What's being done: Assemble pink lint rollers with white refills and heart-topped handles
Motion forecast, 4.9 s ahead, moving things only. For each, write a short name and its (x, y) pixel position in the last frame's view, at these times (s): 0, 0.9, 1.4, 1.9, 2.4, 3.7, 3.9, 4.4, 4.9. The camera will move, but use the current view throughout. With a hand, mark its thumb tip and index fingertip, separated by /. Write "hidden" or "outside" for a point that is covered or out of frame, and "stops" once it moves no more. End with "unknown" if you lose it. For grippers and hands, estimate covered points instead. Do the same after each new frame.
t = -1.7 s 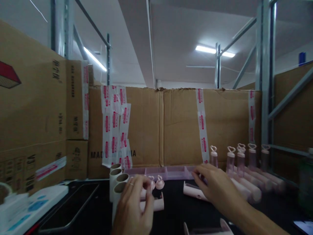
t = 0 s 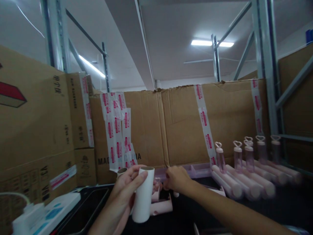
white refill roll: (143, 195) (158, 211) (160, 209) (159, 215) (149, 197) (147, 183) (145, 182) (143, 182) (155, 188)
round pink end cap: hidden hidden hidden hidden (165, 187) hidden hidden (164, 224) (174, 197)
left hand: (147, 171)/(147, 168) (163, 184)/(161, 178) (158, 184)/(163, 183) (158, 185)/(159, 182) (142, 180)/(140, 179) (140, 178)/(132, 174) (135, 178)/(128, 175) (135, 177)/(127, 174) (151, 178)/(144, 176)
right hand: (167, 182)/(169, 180) (173, 196)/(164, 171) (163, 193)/(159, 179) (158, 196)/(153, 186) (168, 185)/(166, 186) (179, 215)/(174, 212) outside (170, 234)/(166, 225) (173, 206)/(175, 191)

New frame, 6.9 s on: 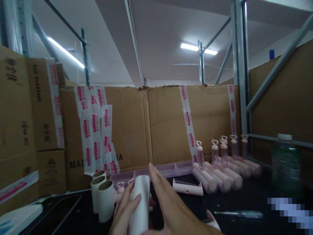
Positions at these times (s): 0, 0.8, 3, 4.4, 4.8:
white refill roll: (140, 205) (118, 201) hidden (166, 223) hidden
pink roller housing: (212, 225) (186, 231) (179, 209) (179, 234) hidden
right hand: (139, 233)/(148, 166) outside/(187, 234) (177, 188)/(170, 192) (178, 195)/(163, 196) (182, 177)/(176, 180)

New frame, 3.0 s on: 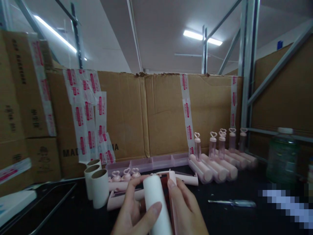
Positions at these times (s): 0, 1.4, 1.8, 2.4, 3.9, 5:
white refill roll: hidden (158, 211) hidden hidden (127, 207) hidden
pink roller housing: (173, 198) (174, 219) hidden hidden (138, 206) hidden
translucent pink handle: hidden hidden (174, 188) (168, 185) (160, 192) (162, 193)
right hand: (171, 178)/(164, 181) (172, 184)/(156, 186) (178, 167)/(170, 170) (177, 189)/(175, 188) (168, 187)/(165, 192) (146, 193)/(162, 202)

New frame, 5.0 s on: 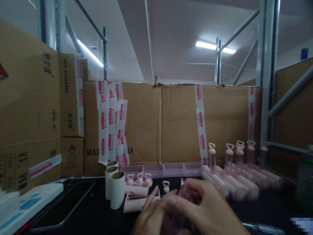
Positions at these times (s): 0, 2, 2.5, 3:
translucent pink handle: (182, 199) hidden hidden (171, 216)
pink heart-topped cap: (166, 187) (186, 198) (183, 205) (181, 210)
right hand: (166, 197)/(182, 208) (181, 194)/(186, 202) (182, 201)/(184, 209) (179, 207)/(183, 214)

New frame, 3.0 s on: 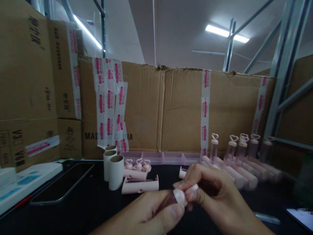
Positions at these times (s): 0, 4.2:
translucent pink roller cover: (192, 159) (188, 179)
right hand: (182, 192)/(184, 199) (202, 147)/(185, 151)

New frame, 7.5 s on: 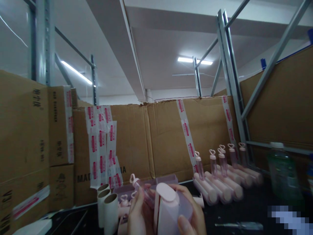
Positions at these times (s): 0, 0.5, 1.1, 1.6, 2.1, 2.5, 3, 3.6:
white refill roll: (168, 215) (170, 218) (177, 221) (172, 220) outside outside (198, 182) (188, 184)
pink roller housing: (157, 209) (161, 212) (169, 217) (166, 209) (185, 230) (188, 233) (198, 174) (189, 178)
translucent pink handle: (144, 193) (145, 188) (155, 188) (151, 187) (177, 202) (180, 205) (200, 153) (185, 165)
pink heart-topped cap: (134, 180) (135, 175) (144, 173) (138, 169) (175, 183) (178, 184) (201, 135) (182, 150)
translucent pink roller cover: (177, 213) (179, 216) (184, 220) (177, 224) outside outside (196, 186) (187, 186)
pink roller housing: (198, 201) (198, 201) (198, 201) (198, 201) (198, 201) (198, 201) (198, 201) (188, 221)
left hand: (146, 184)/(147, 185) (148, 184)/(148, 183) (156, 181)/(162, 179) (152, 181)/(153, 180) (184, 209)/(181, 198) (186, 211)/(182, 190) (166, 192)/(171, 187) (172, 217)/(183, 214)
right hand: (174, 214)/(169, 191) (175, 222)/(171, 184) (184, 222)/(176, 188) (200, 180)/(198, 163) (206, 234)/(195, 201) (175, 204)/(172, 201) (192, 145)/(195, 148) (181, 156)/(183, 155)

